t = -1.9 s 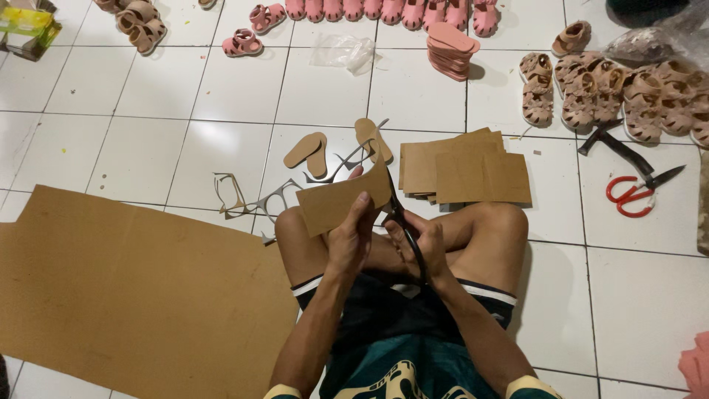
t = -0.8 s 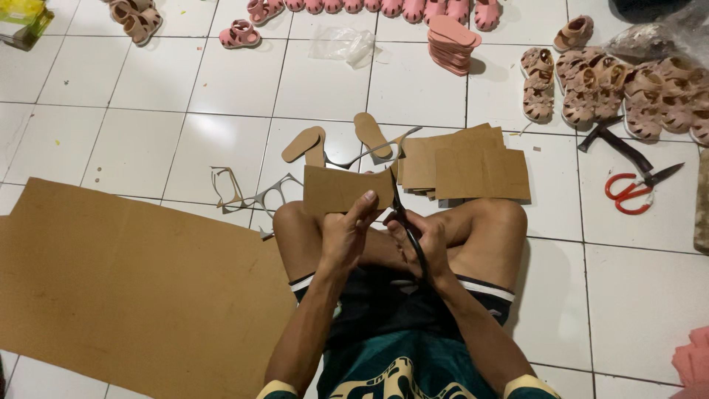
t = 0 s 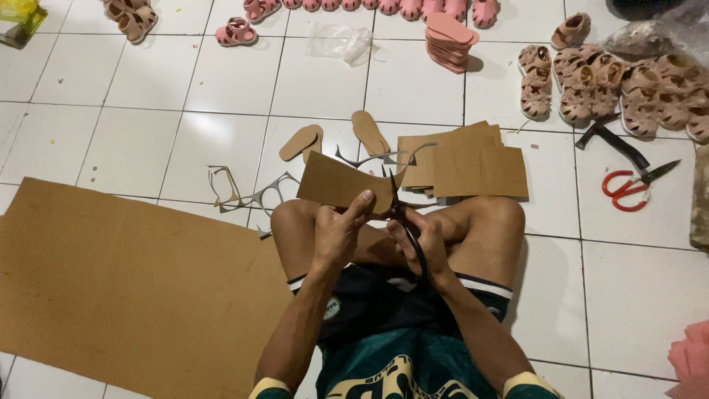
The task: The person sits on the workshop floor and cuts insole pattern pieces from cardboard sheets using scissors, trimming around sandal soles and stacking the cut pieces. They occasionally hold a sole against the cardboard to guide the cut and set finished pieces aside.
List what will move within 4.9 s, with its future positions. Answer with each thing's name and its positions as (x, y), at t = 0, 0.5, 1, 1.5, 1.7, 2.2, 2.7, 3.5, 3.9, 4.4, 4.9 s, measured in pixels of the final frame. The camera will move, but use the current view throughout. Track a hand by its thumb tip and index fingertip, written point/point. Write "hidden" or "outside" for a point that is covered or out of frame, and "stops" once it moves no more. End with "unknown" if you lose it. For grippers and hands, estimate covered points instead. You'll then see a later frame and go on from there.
black scissors: (402, 219) (400, 220) (399, 219) (401, 223) (401, 225) (400, 226) (404, 229) (408, 235) (412, 239) (412, 243) (415, 236)
cardboard insole piece: (345, 185) (342, 173) (346, 172) (349, 169) (350, 168) (354, 170) (361, 177) (370, 186) (373, 192) (373, 198) (383, 208)
thin cardboard trimming: (393, 154) (404, 170) (410, 174) (417, 184) (416, 188) (415, 192) (417, 199) (420, 199) (423, 203) (425, 204) (427, 208)
left hand: (367, 194)/(371, 196) (365, 190)/(364, 196) (364, 192)/(359, 185) (366, 192)/(363, 181) (368, 190)/(365, 182) (366, 189)/(365, 179) (369, 193)/(369, 181) (366, 187)/(362, 166) (371, 196)/(367, 174) (373, 188)/(369, 176) (379, 196)/(378, 186)
right hand: (387, 223)/(384, 214) (385, 226)/(387, 226) (385, 221)/(384, 218) (386, 227)/(384, 227) (387, 229)/(386, 230) (388, 232)/(390, 231) (388, 232)/(391, 233) (388, 235)/(390, 210) (391, 237)/(391, 215) (396, 238)/(395, 225) (405, 237)/(398, 224)

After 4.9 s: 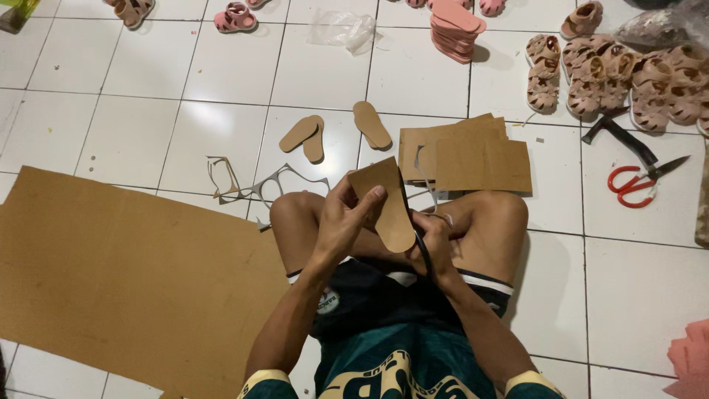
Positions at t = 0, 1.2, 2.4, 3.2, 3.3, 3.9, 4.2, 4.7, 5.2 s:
black scissors: (415, 231) (419, 222) (407, 209) (396, 208) (398, 208) stops
cardboard insole piece: (383, 202) (389, 218) (370, 192) (357, 194) (358, 196) (357, 197) (355, 196) stops
thin cardboard trimming: (429, 203) (434, 194) (443, 201) hidden hidden hidden hidden (376, 229) (377, 226)
left hand: (380, 190)/(379, 180) (390, 204)/(390, 196) (381, 202)/(369, 169) (372, 186)/(344, 161) (374, 188)/(347, 163) (374, 192)/(349, 164) (373, 192)/(351, 164) (368, 192)/(353, 159) (366, 191)/(363, 170)
right hand: (406, 231)/(399, 218) (408, 223)/(405, 210) (392, 206)/(390, 215) (380, 206)/(378, 197) (385, 204)/(379, 195) (385, 205)/(380, 204) (386, 207)/(385, 209) (387, 210)/(380, 206) (386, 208)/(385, 211)

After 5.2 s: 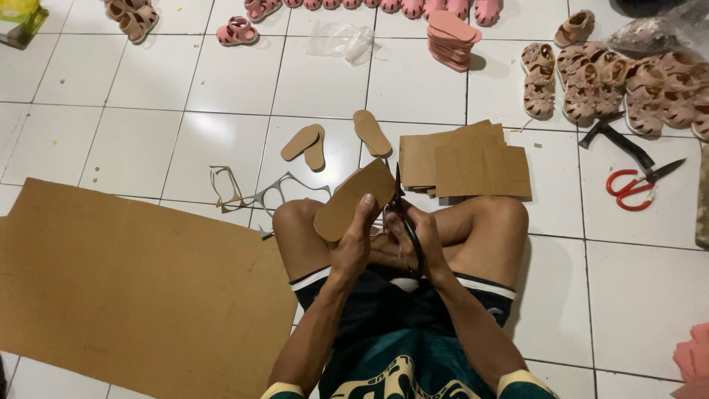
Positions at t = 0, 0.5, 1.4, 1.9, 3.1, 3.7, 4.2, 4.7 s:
cardboard insole piece: (353, 201) (350, 197) (349, 194) (347, 189) (346, 191) (348, 187) stops
thin cardboard trimming: (379, 233) (380, 231) (385, 225) (386, 218) (404, 202) (400, 199) (399, 194) (402, 193)
left hand: (367, 198)/(364, 177) (366, 198)/(364, 174) (363, 196)/(367, 194) (359, 190)/(367, 194) (364, 193)/(365, 197) (364, 187)/(362, 181) (370, 194)/(366, 195) (372, 192)/(365, 202)
right hand: (388, 214)/(386, 217) (388, 220)/(383, 216) (388, 222)/(385, 221) (387, 225)/(385, 222) (383, 224)/(383, 227) (384, 228)/(385, 235) (387, 230)/(387, 234) (388, 231)/(387, 226)

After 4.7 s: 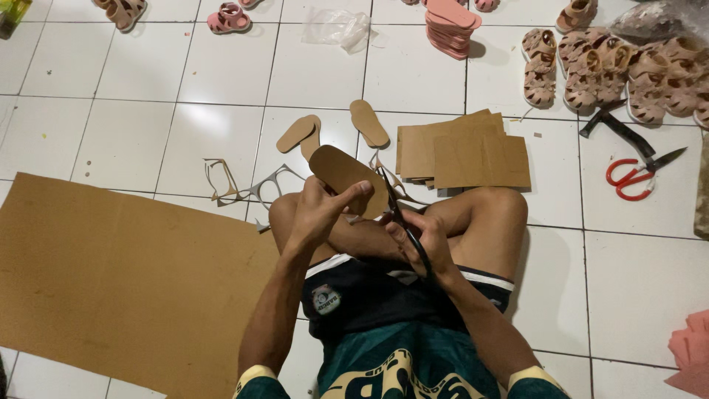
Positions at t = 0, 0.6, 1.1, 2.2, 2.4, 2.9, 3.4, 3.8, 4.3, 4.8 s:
black scissors: (401, 219) (401, 219) (400, 221) (398, 224) (410, 216) (438, 185) (471, 198) (503, 213) (502, 224) (503, 223)
cardboard insole piece: (349, 181) (352, 181) (353, 183) (350, 186) (338, 175) (386, 204) (329, 159) (289, 153) (291, 151) (295, 140)
thin cardboard trimming: (399, 188) (401, 189) (401, 191) (405, 195) (406, 203) stops
left hand: (369, 185)/(362, 195) (368, 184)/(366, 194) (370, 191)/(368, 195) (363, 194)/(359, 200) (344, 176)/(348, 174) (378, 216)/(382, 207) (332, 185)/(320, 174) (321, 152)/(301, 147) (307, 159)/(281, 151) (308, 146)/(280, 120)
right hand: (385, 224)/(384, 219) (386, 226)/(387, 217) (388, 228)/(387, 222) (385, 231)/(395, 244) (401, 221)/(394, 230) (406, 189)/(418, 173) (444, 194)/(449, 181) (478, 202)/(482, 194) (485, 206)/(488, 200) (484, 210)/(486, 203)

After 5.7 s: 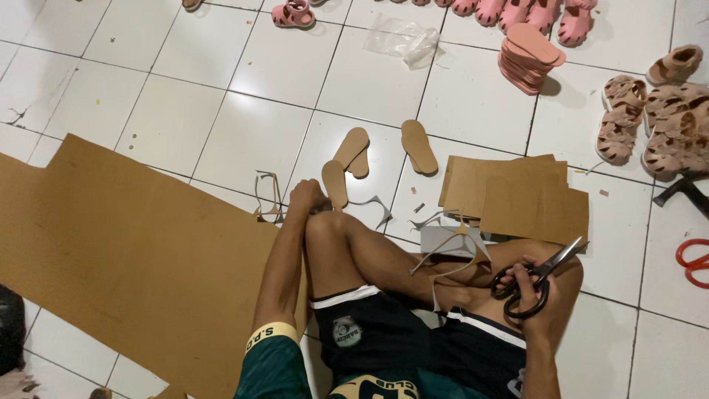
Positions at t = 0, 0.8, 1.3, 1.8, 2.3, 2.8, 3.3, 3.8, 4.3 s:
black scissors: (536, 277) (536, 275) (536, 273) (536, 274) (533, 273) (486, 254) (514, 236) (516, 253) (478, 273)
cardboard insole piece: (335, 183) (336, 165) (328, 173) (356, 153) stops
square cardboard sheet: (451, 242) (451, 242) (451, 242) (451, 242) (451, 242) (451, 242) (439, 226) (444, 201) (384, 173)
looped cardboard offcuts: (277, 203) (279, 206) (279, 206) (279, 206) (289, 193) (328, 318) (296, 285) stops
thin cardboard trimming: (455, 246) (455, 246) (455, 246) (455, 246) (455, 246) (452, 262) (440, 246) (474, 244) (489, 234)
left hand: (340, 200)/(322, 194) (343, 145)/(335, 147) (323, 145)/(327, 156) (336, 110)/(321, 126) (302, 167)/(303, 169) (319, 265)/(321, 273) (394, 297)/(398, 284) (418, 229)/(418, 215) (374, 188)/(371, 177)
right hand: (515, 256)/(519, 247) (514, 254)/(519, 244) (512, 252)/(517, 243) (512, 253)/(517, 244) (508, 249)/(514, 240) (460, 233)/(478, 230) (478, 230)/(495, 225) (508, 220)/(504, 225) (457, 266)/(476, 245)

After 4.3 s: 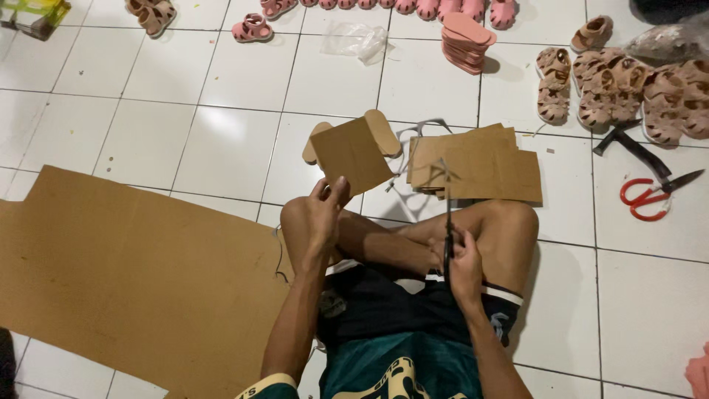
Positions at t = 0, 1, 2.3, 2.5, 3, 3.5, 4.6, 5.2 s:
black scissors: (449, 235) (406, 233) (407, 237) (407, 238) (410, 244) (408, 245) (414, 250) (410, 245)
square cardboard sheet: (351, 156) (373, 157) (388, 180) (387, 180) (390, 183) (387, 188) (392, 208) (391, 220)
thin cardboard trimming: (430, 168) (455, 198) stops
left hand: (344, 170)/(341, 164) (367, 182)/(363, 171) (373, 195)/(367, 177) (371, 197)/(368, 180) (376, 200)/(373, 186) (372, 198)/(369, 185) (374, 199)/(373, 193) (379, 209)/(377, 201)
right hand: (428, 230)/(444, 211) (394, 234)/(390, 224) (394, 242)/(394, 239) (394, 243)/(394, 240) (401, 246)/(400, 247) (392, 242)/(392, 224) (397, 242)/(394, 236) (392, 244)/(394, 234)

